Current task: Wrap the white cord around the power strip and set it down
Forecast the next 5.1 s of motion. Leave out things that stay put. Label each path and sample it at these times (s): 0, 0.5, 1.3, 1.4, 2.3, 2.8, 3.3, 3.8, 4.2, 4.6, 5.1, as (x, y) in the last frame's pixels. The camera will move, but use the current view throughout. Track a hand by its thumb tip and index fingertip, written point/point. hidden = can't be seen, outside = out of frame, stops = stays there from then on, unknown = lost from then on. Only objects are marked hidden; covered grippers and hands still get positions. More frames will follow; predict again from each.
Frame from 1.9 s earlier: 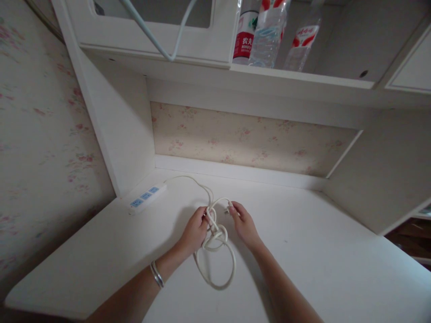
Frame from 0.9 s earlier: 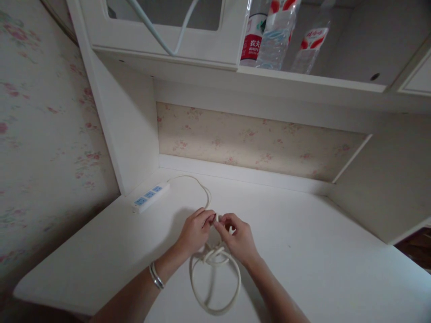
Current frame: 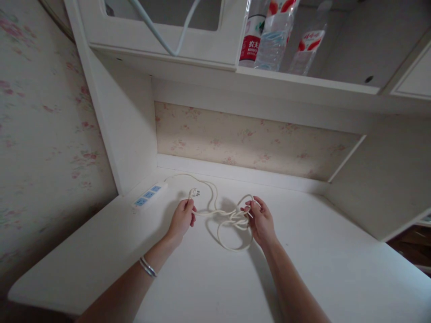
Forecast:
white power cord with plug: (229, 218) (226, 224) (235, 217) (236, 214) (242, 210) (241, 210) (240, 216) (239, 216) (240, 218) stops
left hand: (194, 200)/(195, 205) (198, 200)/(196, 193) (217, 221)/(219, 222) (216, 223)/(217, 221) (204, 211)/(203, 210) (204, 210)/(204, 211) (201, 212)/(199, 216) (202, 213)/(202, 218) (198, 216)/(205, 215) stops
right hand: (253, 202)/(254, 198) (246, 206)/(243, 200) (262, 201)/(261, 195) (266, 200)/(265, 195) (276, 199)/(277, 195) (273, 200)/(274, 197) (267, 201)/(266, 198) (266, 201)/(266, 198) (266, 201)/(266, 199) (269, 202)/(269, 199) (271, 202)/(271, 199)

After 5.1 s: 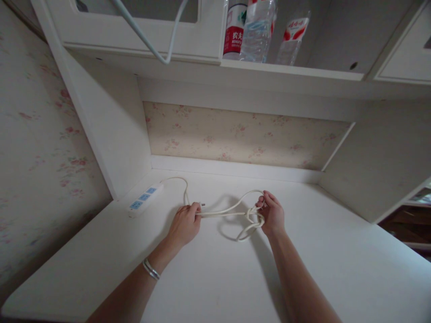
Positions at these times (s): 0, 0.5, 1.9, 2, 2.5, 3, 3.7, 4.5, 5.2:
white power cord with plug: (238, 213) (239, 215) (239, 214) (240, 215) (234, 216) (231, 217) (220, 213) (223, 219) (223, 222)
left hand: (197, 214)/(201, 213) (198, 209)/(196, 210) (207, 212)/(212, 212) (209, 214)/(213, 214) (205, 210)/(208, 210) (206, 212)/(210, 214) (193, 201)/(196, 200) (204, 210)/(207, 213) (210, 216)/(213, 219)
right hand: (265, 195)/(265, 192) (262, 194)/(261, 191) (259, 193)/(264, 185) (259, 194)/(264, 186) (245, 199)/(243, 196) (235, 202)/(232, 200) (229, 211)/(230, 211) (226, 215)/(226, 210) (223, 220)/(226, 207)

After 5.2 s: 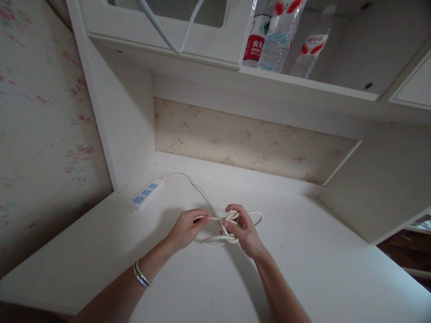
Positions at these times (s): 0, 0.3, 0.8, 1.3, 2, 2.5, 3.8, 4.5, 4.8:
white power cord with plug: (224, 226) (222, 228) (216, 226) (218, 221) (217, 225) (213, 221) (211, 228) (216, 231) (215, 231)
left hand: (212, 219)/(213, 222) (217, 223)/(220, 229) (207, 211)/(210, 214) (213, 224)/(210, 218) (213, 223)/(218, 213) (212, 218)/(215, 212) (204, 211)/(207, 211) (205, 214)/(206, 220) (207, 213)/(208, 216)
right hand: (225, 225)/(228, 211) (220, 228)/(230, 206) (225, 221)/(228, 215) (223, 217)/(226, 216) (223, 222)/(225, 221) (226, 222)/(220, 207) (241, 220)/(241, 232) (260, 214)/(257, 224) (277, 193)/(273, 191)

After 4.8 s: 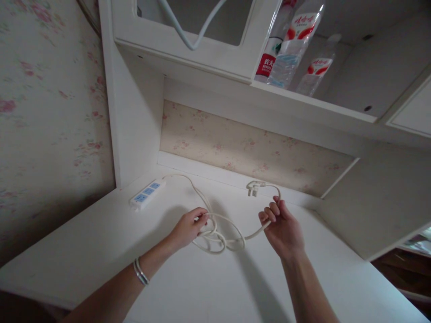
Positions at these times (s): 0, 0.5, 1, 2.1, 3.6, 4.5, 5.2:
white power cord with plug: (217, 234) (220, 235) (217, 232) (213, 216) (223, 223) (217, 226) (214, 236)
left hand: (209, 216)/(210, 219) (212, 218)/(213, 218) (211, 214)/(212, 214) (199, 204)/(198, 201) (219, 223)/(218, 232) (206, 216)/(204, 222) (211, 221)/(209, 229)
right hand: (280, 201)/(275, 200) (254, 212)/(245, 210) (232, 207)/(222, 206) (242, 202)/(240, 200) (233, 215)/(229, 219) (269, 224)/(244, 221) (249, 237)/(232, 239)

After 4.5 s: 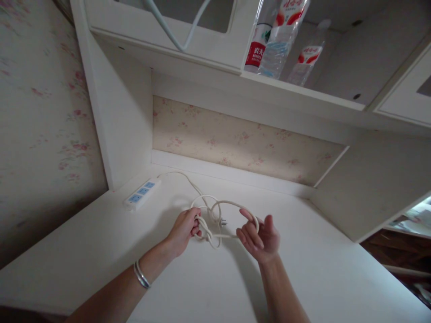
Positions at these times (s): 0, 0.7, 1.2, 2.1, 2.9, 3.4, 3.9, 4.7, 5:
white power cord with plug: (213, 221) (210, 231) (212, 240) (213, 229) (212, 214) (215, 225) (208, 226) (207, 220) (206, 219)
left hand: (202, 212)/(200, 218) (207, 216)/(205, 224) (213, 222)/(208, 230) (205, 215)/(205, 220) (204, 220)/(205, 219) (201, 221)/(203, 224) (200, 211)/(198, 215) (194, 203)/(194, 209) (193, 203)/(193, 208)
right hand: (264, 215)/(240, 214) (245, 229)/(228, 232) (255, 287)/(236, 292) (266, 227)/(274, 209) (268, 206)/(270, 204) (266, 206)/(271, 203) (246, 214)/(251, 214) (241, 211)/(243, 205) (234, 218)/(231, 209)

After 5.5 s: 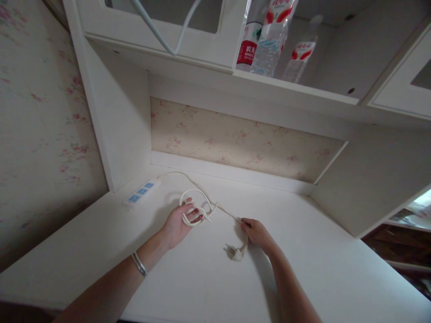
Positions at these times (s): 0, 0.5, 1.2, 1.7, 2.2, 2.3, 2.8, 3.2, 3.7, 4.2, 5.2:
white power cord with plug: (200, 209) (202, 212) (200, 211) (202, 209) (204, 213) (204, 213) (198, 209) (206, 221) (202, 219) (199, 215) (222, 206)
left hand: (193, 206)/(193, 201) (196, 203)/(197, 200) (196, 203)/(200, 199) (193, 201)/(200, 201) (199, 203)/(205, 203) (201, 205)/(206, 203) (192, 199)/(197, 199) (205, 209)/(207, 212) (199, 205)/(199, 212) (195, 202)/(196, 208) (195, 213)/(199, 209)

